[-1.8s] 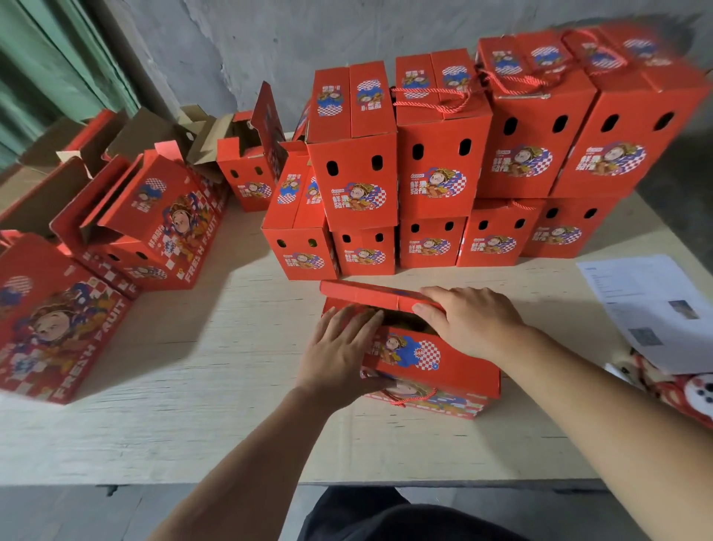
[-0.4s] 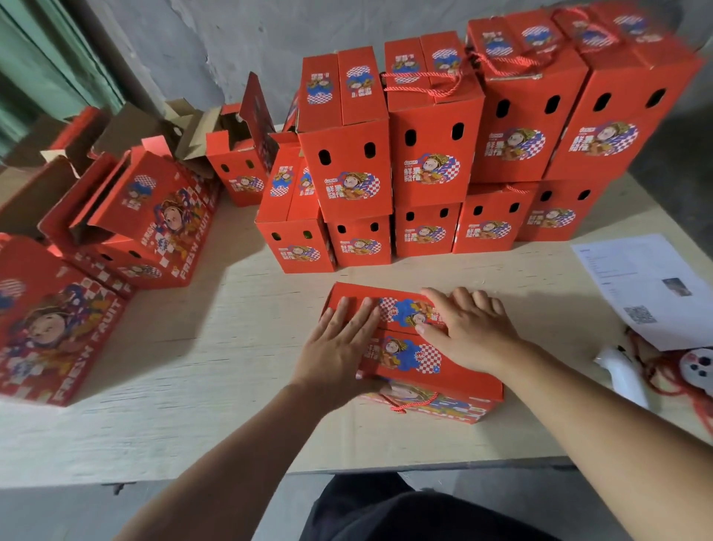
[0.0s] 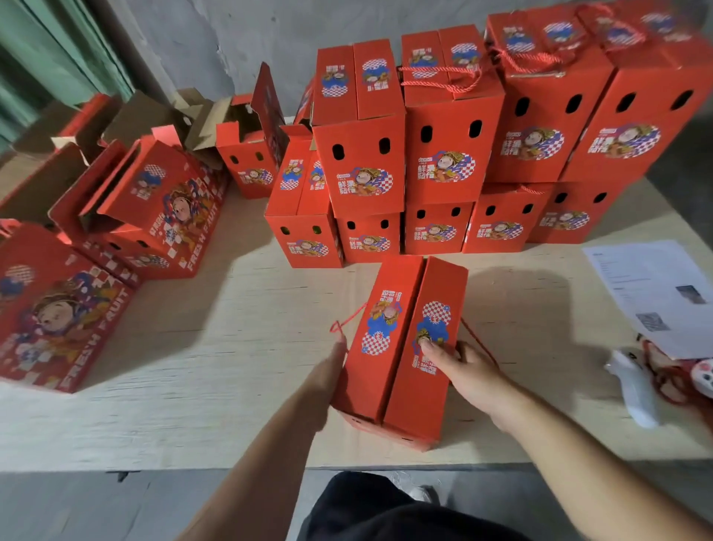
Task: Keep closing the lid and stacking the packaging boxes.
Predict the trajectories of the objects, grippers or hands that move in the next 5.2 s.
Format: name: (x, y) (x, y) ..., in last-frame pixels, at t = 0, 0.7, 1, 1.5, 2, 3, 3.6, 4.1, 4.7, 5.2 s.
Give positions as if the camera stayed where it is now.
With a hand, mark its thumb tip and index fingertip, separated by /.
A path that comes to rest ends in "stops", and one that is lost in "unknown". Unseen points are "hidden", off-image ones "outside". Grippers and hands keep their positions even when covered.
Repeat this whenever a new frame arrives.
red fruit gift box with rope handles: (401, 351) (407, 347) (405, 344) (398, 345) (368, 353) (363, 357) (370, 361) (372, 361) (367, 360) (341, 357)
left hand: (349, 336)/(364, 359) (394, 343)/(355, 303) (425, 364)/(369, 317) (352, 354)/(384, 300) (353, 364)/(345, 324) (321, 334)/(317, 323) (318, 308)/(317, 297) (317, 304)/(320, 304) (327, 380)/(345, 329) (309, 336)/(313, 348)
right hand: (422, 340)/(421, 348) (391, 337)/(457, 301) (399, 327)/(419, 275) (389, 326)/(400, 264) (378, 322)/(364, 275) (361, 336)/(368, 290) (376, 331)/(398, 296) (429, 334)/(433, 332) (398, 313)/(384, 301) (310, 372)/(308, 349)

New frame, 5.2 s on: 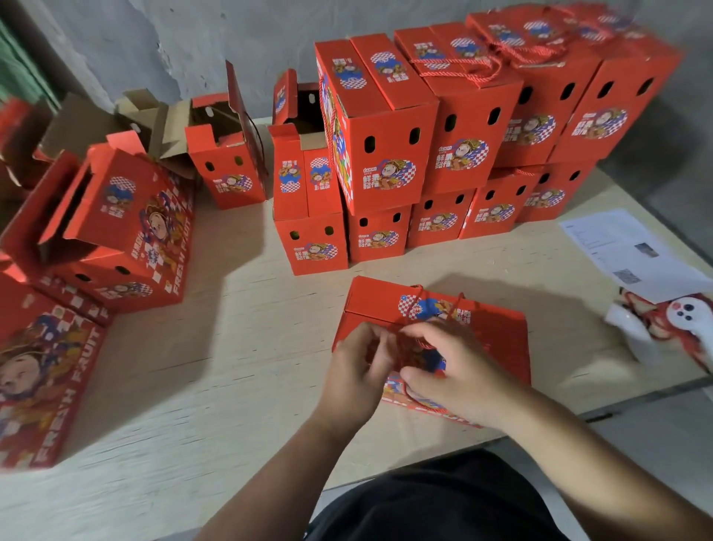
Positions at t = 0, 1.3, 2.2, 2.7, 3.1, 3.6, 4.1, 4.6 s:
red fruit gift box with rope handles: (432, 348) (417, 339) (319, 221) (290, 126) (291, 127) (287, 129) (282, 135) (282, 135)
left hand: (390, 333)/(392, 346) (362, 335)/(363, 333) (268, 229)/(192, 146) (271, 120)/(249, 99) (262, 120)/(258, 103) (312, 152)/(302, 109) (242, 282)/(240, 248) outside
right hand: (407, 369)/(394, 346) (434, 251)/(441, 224) (289, 182)/(289, 142) (299, 152)/(301, 99) (294, 171)/(293, 111) (318, 191)/(321, 119) (253, 293)/(219, 229) outside

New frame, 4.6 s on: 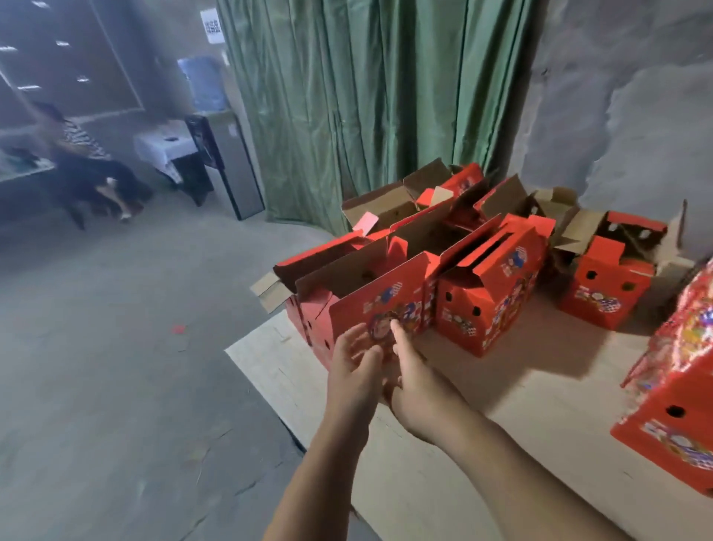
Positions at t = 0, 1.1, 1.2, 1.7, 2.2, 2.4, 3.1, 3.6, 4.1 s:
red fruit gift box with rope handles: (368, 307) (402, 355) (423, 379) outside outside outside outside outside outside
left hand: (376, 345)/(368, 323) (416, 404)/(417, 404) (450, 431)/(451, 425) outside outside outside outside outside outside
right hand: (380, 376)/(391, 313) (449, 374)/(434, 370) (501, 399)/(476, 390) outside outside outside outside outside outside

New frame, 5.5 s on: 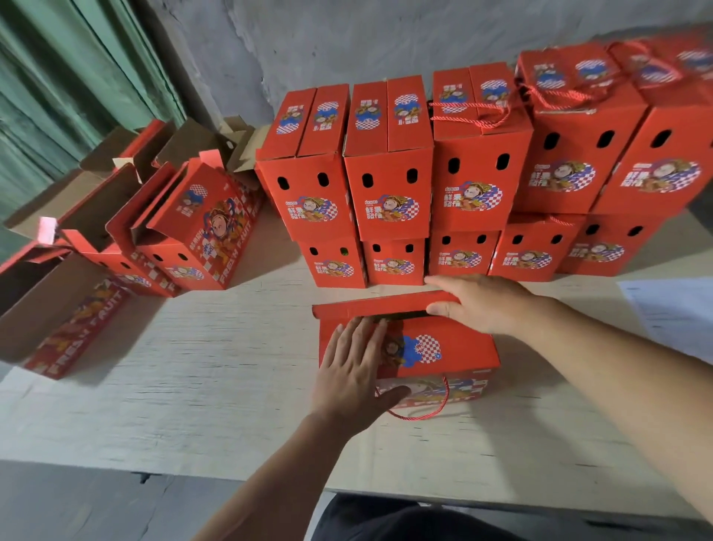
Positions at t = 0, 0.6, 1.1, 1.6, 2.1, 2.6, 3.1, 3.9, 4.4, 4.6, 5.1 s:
red fruit gift box with rope handles: (407, 351) (401, 349) (407, 349) (407, 345) (402, 347) (404, 344) (404, 342) (408, 362) (407, 359) (408, 366) (412, 366)
left hand: (409, 383)/(378, 322) (407, 374)/(374, 325) (411, 372)/(382, 309) (404, 379)/(379, 320) (406, 376)/(381, 323) (406, 385)/(369, 335) (404, 379)/(376, 313) (382, 345)/(369, 314) (395, 329)/(372, 313) (398, 342)/(366, 325) (387, 331)/(367, 312)
right hand: (428, 307)/(428, 278) (425, 328)/(428, 287) (416, 292)/(432, 284) (414, 301)/(420, 282) (436, 304)/(444, 280) (403, 385)/(426, 329) (396, 379)/(405, 295) (421, 406)/(430, 332) (414, 401)/(434, 334) (416, 406)/(436, 343) (408, 401)/(411, 306)

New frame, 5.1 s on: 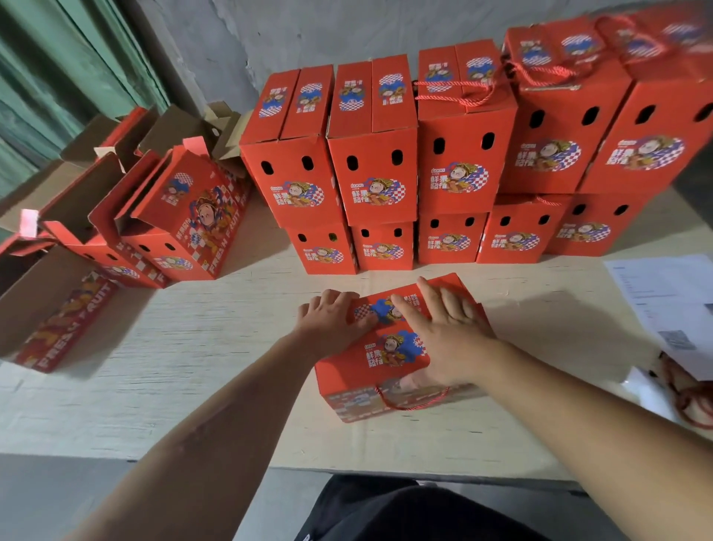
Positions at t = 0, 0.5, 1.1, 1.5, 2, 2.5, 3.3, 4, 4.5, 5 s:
red fruit gift box with rope handles: (401, 348) (404, 351) (404, 349) (403, 347) (405, 349) (397, 342) (418, 342) (431, 341) stops
left hand: (376, 315)/(356, 296) (397, 328)/(378, 297) (395, 336)/(382, 290) (393, 330)/(386, 293) (385, 317)/(373, 301) (383, 348)/(358, 322) (404, 360)/(399, 295) (422, 357)/(399, 319) (395, 307)/(383, 276) (403, 372)/(396, 293)
right hand: (396, 382)/(399, 289) (404, 393)/(424, 328) (402, 386)/(424, 325) (403, 387)/(419, 326) (394, 385)/(406, 300) (443, 326)/(470, 271) (430, 302)/(435, 272) (427, 318)/(424, 281) (427, 315)/(422, 274) (421, 311)/(427, 274)

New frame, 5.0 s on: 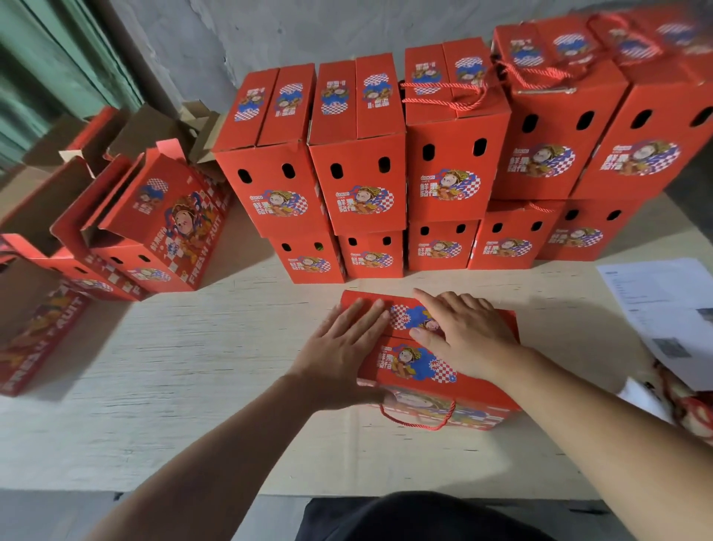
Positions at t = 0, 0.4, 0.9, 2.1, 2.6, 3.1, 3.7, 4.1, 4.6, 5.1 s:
red fruit gift box with rope handles: (427, 357) (418, 358) (418, 362) (391, 384) (343, 351) (230, 345) (195, 248) (230, 220) (230, 220) hidden
left hand: (394, 395)/(385, 308) (361, 340)/(346, 352) (377, 324)/(364, 318) (301, 340)/(312, 295) (216, 318)/(224, 311) (195, 320)/(215, 322) (154, 290)/(149, 246) (188, 265)/(199, 255) (276, 244)/(286, 236) outside
right hand: (412, 328)/(417, 286) (411, 342)/(439, 328) (446, 327)/(448, 311) (294, 334)/(305, 318) (301, 180)/(293, 206) (97, 204)/(87, 232) (94, 139)/(97, 143) (185, 208)/(187, 194) (281, 241)/(275, 225) outside

